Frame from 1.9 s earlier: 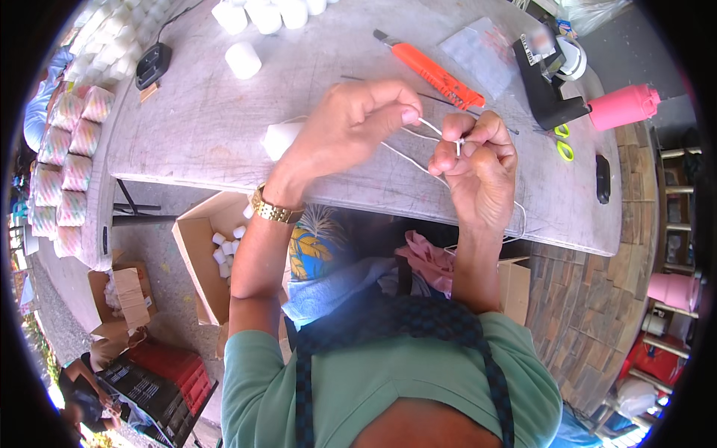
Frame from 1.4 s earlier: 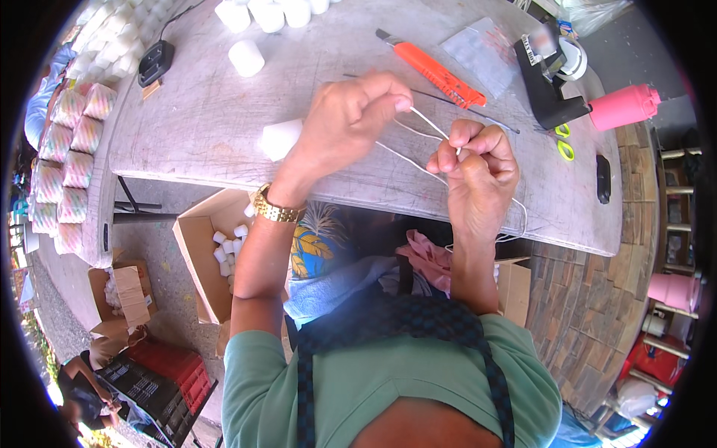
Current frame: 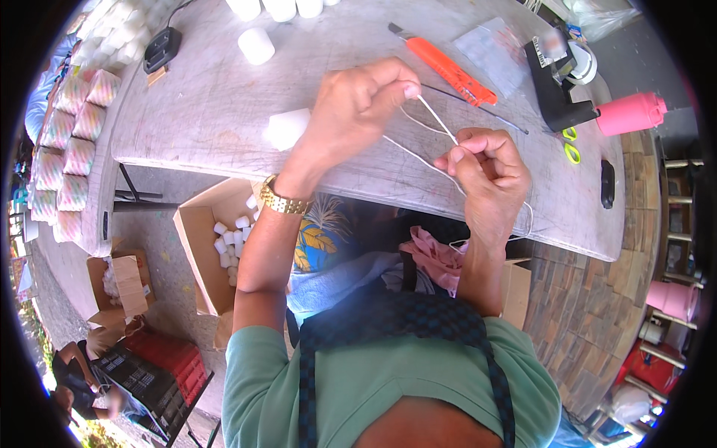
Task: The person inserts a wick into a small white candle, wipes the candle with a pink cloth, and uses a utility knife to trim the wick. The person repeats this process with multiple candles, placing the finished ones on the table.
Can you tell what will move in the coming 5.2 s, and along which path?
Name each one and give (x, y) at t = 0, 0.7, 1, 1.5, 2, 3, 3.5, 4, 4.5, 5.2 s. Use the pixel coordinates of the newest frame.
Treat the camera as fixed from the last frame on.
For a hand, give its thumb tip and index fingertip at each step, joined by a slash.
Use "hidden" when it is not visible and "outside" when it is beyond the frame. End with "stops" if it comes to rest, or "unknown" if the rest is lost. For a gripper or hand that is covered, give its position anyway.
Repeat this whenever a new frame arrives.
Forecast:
small white candle: (288, 129) (278, 127) (273, 127) (403, 189) (395, 231) (396, 222) (401, 226) (434, 286) (430, 304) (419, 326)
long white wick string: (439, 168) (399, 116) (395, 130) (466, 168) (475, 197) (504, 192) (500, 177) (533, 170) (522, 178) (497, 196)
pink cloth: (435, 258) (435, 258) (435, 258) (435, 258) (435, 258) (458, 269) (523, 270) (474, 252) (475, 257) (469, 264)
left hand: (412, 92)/(407, 94) (328, 134)/(332, 87) (298, 131)/(273, 101) (413, 196)/(395, 121) (411, 237)/(423, 197) (414, 217)/(422, 205) (422, 219)/(425, 199) (431, 292)/(444, 244) (378, 295)/(457, 264) (390, 348)/(452, 305)
right hand: (451, 149)/(464, 144) (474, 136)/(478, 129) (499, 154)/(499, 150) (413, 209)/(403, 155) (512, 162)/(516, 145) (460, 270)/(463, 267) (559, 280)/(557, 262) (439, 239)/(433, 220) (402, 239)/(399, 217) (438, 232)/(434, 212)

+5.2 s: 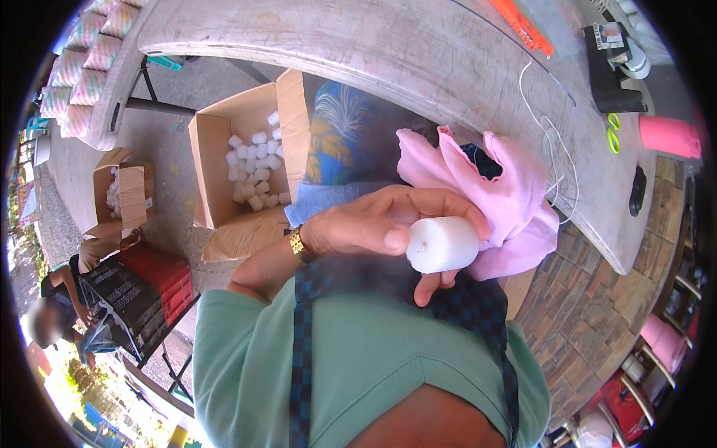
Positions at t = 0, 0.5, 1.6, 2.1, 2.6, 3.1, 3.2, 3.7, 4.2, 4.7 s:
small white candle: (443, 244) (434, 233) (426, 265) (415, 245) (420, 264) (419, 171) (411, 173) (435, 184) (433, 155) (433, 185)
long white wick string: (549, 125) (558, 127) (547, 132) (539, 134) (541, 139) (526, 93) (546, 171) (550, 149) (550, 150) (542, 131)
pink cloth: (501, 202) (508, 198) (490, 218) (490, 204) (491, 217) (499, 169) (499, 167) (485, 157) (498, 170) (499, 174)
left hand: (407, 257)/(479, 236) (402, 262)/(470, 229) (399, 286)/(459, 264) (379, 252)/(458, 254) (389, 277)/(447, 281) (379, 168)/(462, 152) (366, 171)/(457, 151) (430, 200)/(469, 157) (392, 129)/(466, 132) (385, 161)/(484, 167)
right hand: (475, 157)/(473, 138) (476, 161)/(474, 142) (467, 182)/(468, 164) (453, 177)/(455, 160) (464, 201)/(468, 183) (464, 154)/(465, 140) (448, 148)/(448, 135) (475, 174)/(476, 159) (473, 165)/(476, 152) (426, 169)/(434, 155)

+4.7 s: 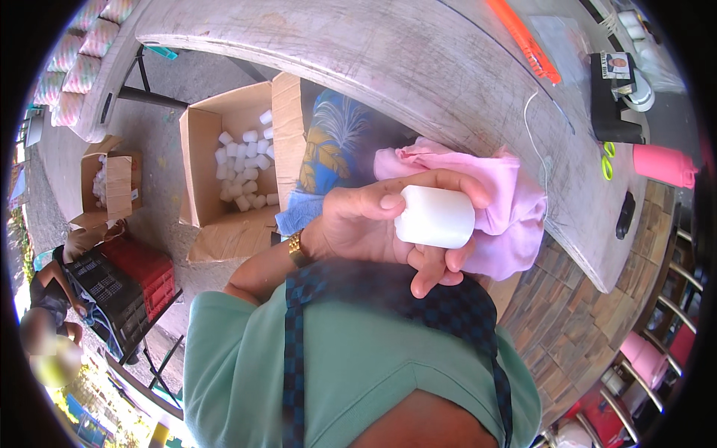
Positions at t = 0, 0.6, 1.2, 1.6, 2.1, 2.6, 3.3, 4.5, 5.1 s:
small white candle: (435, 216) (413, 264) (405, 288) (405, 296) (408, 299) (412, 283) (406, 299) (369, 143) (414, 142)
long white wick string: (544, 166) (544, 170) (540, 173) (542, 173) (542, 173) (539, 177) (543, 168) (552, 184) (556, 178)
pink cloth: (499, 207) (494, 244) (484, 258) (481, 265) (480, 270) (490, 249) (476, 263) (480, 259) (449, 239)
left hand: (391, 193)/(484, 199) (384, 268)/(459, 264) (381, 315)/(445, 297) (380, 323)/(443, 303) (385, 322)/(446, 306) (391, 282)/(454, 283) (380, 318)/(433, 310) (358, 142)/(397, 119) (421, 134)/(446, 131)
right hand: (424, 191)/(432, 175) (460, 217)/(467, 203) (478, 247)/(487, 234) (471, 263)/(483, 250) (469, 254)/(482, 248) (465, 227)/(476, 209) (466, 264)/(478, 237) (458, 191)/(455, 176) (457, 231)/(456, 211)

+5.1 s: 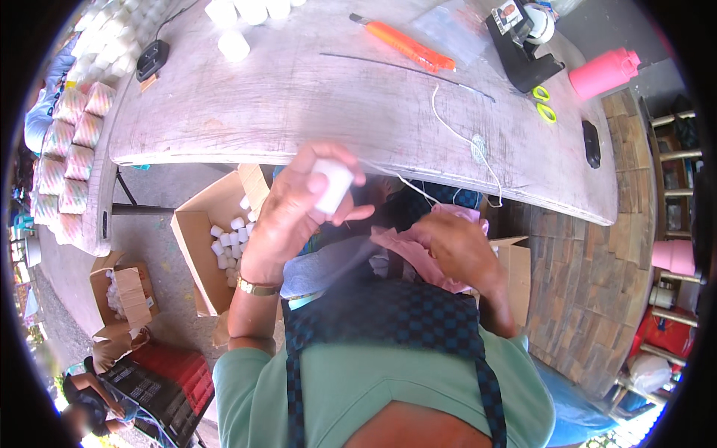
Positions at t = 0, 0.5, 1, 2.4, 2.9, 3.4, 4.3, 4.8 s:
small white candle: (329, 185) (259, 210) (297, 148) (283, 178) stops
long white wick string: (479, 151) (482, 159) (473, 106) (442, 106) (445, 89) stops
orange utility knife: (406, 45) (406, 45) (406, 45) (398, 17) (307, 165) (355, 232) (352, 184) (335, 181)
left hand: (326, 178)/(356, 165) (270, 227)/(279, 180) (309, 149)/(300, 118) (303, 174)/(276, 155) (302, 175)/(279, 151) (300, 176)/(279, 151) (298, 175)/(274, 150) (300, 174)/(281, 153)
right hand: (427, 238)/(418, 221) (635, 199)/(614, 146) (541, 88)/(549, 115) outside (327, 176)/(294, 136) (368, 246)/(339, 191) (370, 212)/(351, 159) (368, 209)/(336, 162)

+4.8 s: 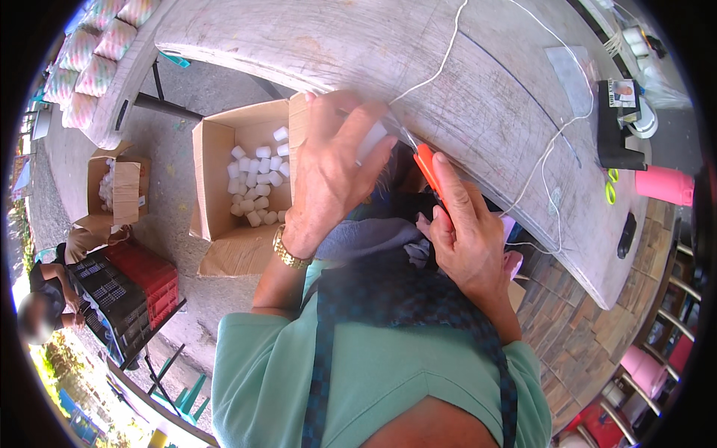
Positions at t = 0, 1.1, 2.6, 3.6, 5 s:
small white candle: (372, 140) outside hidden hidden hidden
small white candle: hidden hidden (366, 46) (476, 167) (467, 176)
long white wick string: (558, 134) (543, 8) (524, 8) (611, 162) (606, 158)
orange utility knife: (429, 170) (551, 95) (545, 109) stops
left hand: (388, 142)/(382, 112) outside (376, 46)/(359, 2) (406, 127)/(479, 129) (446, 168)/(467, 123)
right hand: (441, 210)/(444, 153) (534, 129)/(557, 82) (564, 74)/(564, 72) (501, 187)/(518, 191) (509, 197)/(527, 194)

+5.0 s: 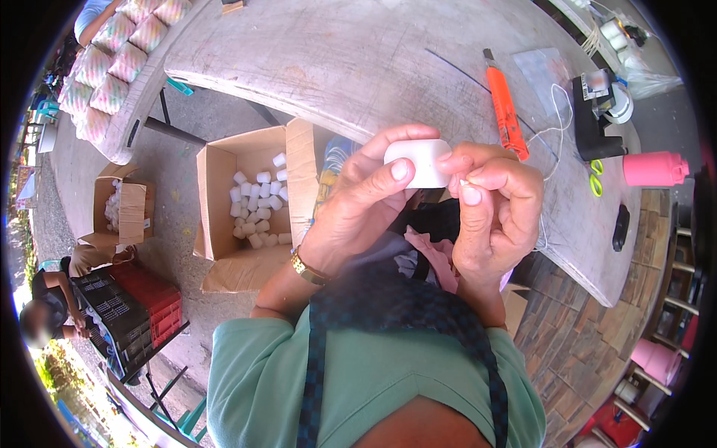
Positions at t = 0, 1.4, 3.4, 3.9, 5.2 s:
small white candle: (418, 164) (409, 151) (382, 141) (393, 138) (430, 177)
long white wick string: (557, 132) (550, 131) (534, 135) (539, 133) (483, 174)
left hand: (402, 161)/(428, 127) (385, 134)/(419, 115) (382, 143)/(377, 106) (395, 145)/(387, 106) (445, 197)/(449, 157)
right hand: (461, 179)/(476, 173) (452, 173)/(466, 167) (435, 171)/(435, 155) (445, 175)/(451, 166) (500, 146)/(503, 144)

